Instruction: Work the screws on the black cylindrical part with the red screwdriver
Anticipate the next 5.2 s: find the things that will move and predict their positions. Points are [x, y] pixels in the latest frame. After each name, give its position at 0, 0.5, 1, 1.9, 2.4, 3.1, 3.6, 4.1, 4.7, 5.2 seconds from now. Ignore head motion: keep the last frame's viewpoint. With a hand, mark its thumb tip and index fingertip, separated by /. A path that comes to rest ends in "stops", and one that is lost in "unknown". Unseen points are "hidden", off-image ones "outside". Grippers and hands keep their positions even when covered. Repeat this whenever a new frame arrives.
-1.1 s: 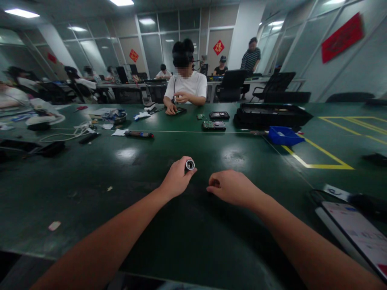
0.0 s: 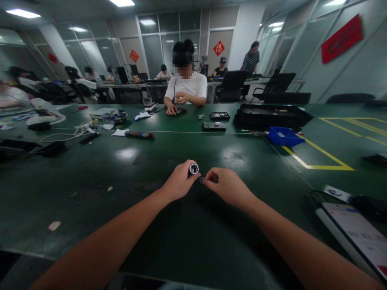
black cylindrical part with silver rim: [193, 169] [188, 163] [190, 166] [200, 177] [193, 169] stops
small round insert: [201, 180] [194, 176] [202, 177] [202, 176] hidden hidden hidden hidden hidden hidden
left hand: [199, 174]/[198, 168] [193, 166]/[191, 162] [196, 169]/[195, 165] [204, 181]/[208, 176] [201, 174]/[199, 170] stops
right hand: [206, 181]/[206, 182] [200, 181]/[192, 169] [205, 177]/[197, 176] [204, 175]/[205, 173] [213, 161]/[210, 165] [214, 165]/[212, 162] [207, 171]/[213, 173] [214, 167]/[210, 164] [224, 157]/[221, 160] [207, 171]/[219, 178]

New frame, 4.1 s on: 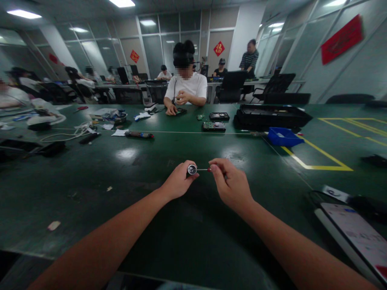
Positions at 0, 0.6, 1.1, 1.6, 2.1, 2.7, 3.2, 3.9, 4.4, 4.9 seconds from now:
red screwdriver: [209, 169] [215, 164] [214, 173] [209, 170] [211, 171] [209, 169] [210, 171] [208, 170] [210, 167] [212, 168]
right hand: [213, 167]/[209, 164] [223, 158]/[219, 160] [206, 171]/[218, 178] [209, 170]/[207, 166] [214, 167]/[210, 160] [214, 168]/[210, 162] [213, 170]/[209, 161] [214, 169]/[210, 162] [217, 162]/[212, 164] [219, 161]/[214, 163]

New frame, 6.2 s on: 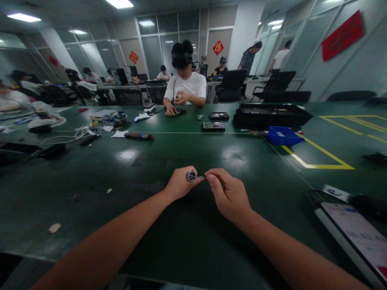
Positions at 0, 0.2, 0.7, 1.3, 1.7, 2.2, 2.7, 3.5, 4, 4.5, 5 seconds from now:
red screwdriver: [206, 177] [207, 176] [209, 176] [218, 168] [211, 172] [209, 177] [213, 170] [213, 173] [214, 170] stops
left hand: [203, 178]/[195, 180] [202, 177]/[194, 179] [203, 178]/[195, 179] [203, 178]/[197, 178] [203, 178]/[196, 178] [202, 177]/[196, 178] [202, 175]/[196, 176] [201, 177]/[196, 177] [202, 177]/[196, 177] [196, 176]/[200, 171] [197, 177]/[201, 172]
right hand: [210, 176]/[205, 175] [210, 175]/[206, 170] [213, 173]/[210, 168] [227, 158]/[223, 161] [216, 168]/[213, 167] [211, 178]/[205, 168] [222, 161]/[215, 165] [218, 170]/[214, 169] [221, 166]/[216, 167] [225, 163]/[219, 166] [221, 165]/[217, 168]

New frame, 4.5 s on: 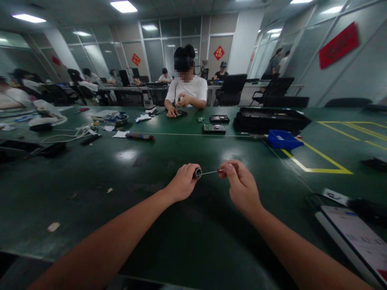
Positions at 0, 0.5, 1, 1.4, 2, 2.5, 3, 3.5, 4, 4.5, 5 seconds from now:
black cylindrical part with silver rim: [197, 173] [198, 175] [196, 172] [189, 165] [193, 169] [200, 176] [202, 180] [202, 180] [203, 181] [204, 181] [195, 172]
red screwdriver: [219, 171] [218, 172] [229, 168] [238, 178] [247, 190] [217, 176] stops
small round insert: hidden [200, 175] [199, 183] [197, 182] [210, 183] [205, 176] [206, 177] [206, 179] hidden hidden hidden
left hand: [197, 177]/[201, 172] [198, 178]/[202, 174] [198, 176]/[200, 170] [195, 168]/[195, 160] [198, 173]/[198, 164] [204, 181]/[206, 174] [205, 184]/[210, 176] [206, 186]/[210, 177] [203, 184]/[210, 177] [204, 186]/[211, 177] [200, 177]/[202, 168]
right hand: [227, 164]/[221, 167] [223, 166]/[219, 169] [224, 164]/[226, 167] [202, 184]/[197, 181] [213, 183]/[208, 186] [210, 176]/[206, 175] [208, 178]/[211, 178] [209, 178]/[209, 179] [208, 181]/[208, 183] [210, 178]/[213, 176] [217, 167]/[215, 174]

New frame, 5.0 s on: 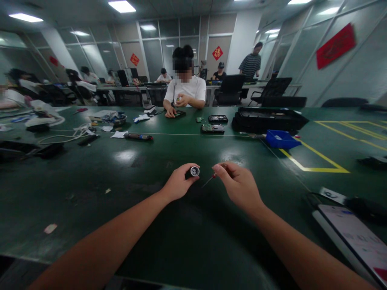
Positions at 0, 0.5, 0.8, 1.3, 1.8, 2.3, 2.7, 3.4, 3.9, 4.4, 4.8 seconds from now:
red screwdriver: [215, 175] [213, 169] [214, 170] [215, 169] [220, 173] [213, 173] [211, 173] [214, 171] [218, 167] stops
right hand: [215, 166]/[213, 173] [218, 168]/[213, 165] [219, 167]/[215, 165] [222, 165]/[217, 164] [213, 170]/[223, 181] [212, 176]/[212, 175] [214, 171]/[210, 167] [220, 165]/[214, 170] [225, 161]/[219, 164] [225, 163]/[220, 165] [224, 164]/[219, 166]

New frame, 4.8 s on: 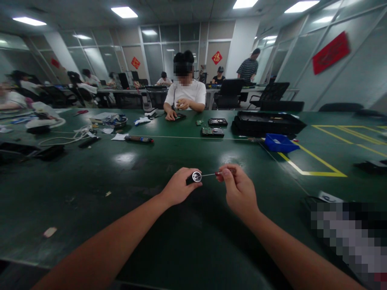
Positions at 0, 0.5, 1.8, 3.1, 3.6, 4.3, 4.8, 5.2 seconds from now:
red screwdriver: [218, 173] [214, 177] [220, 172] [217, 176] [217, 174] [230, 175] [252, 202] [280, 236]
right hand: [224, 168]/[220, 170] [217, 175]/[213, 177] [228, 165]/[223, 167] [221, 172]/[218, 168] [220, 170]/[219, 169] [235, 172]/[225, 170] unknown

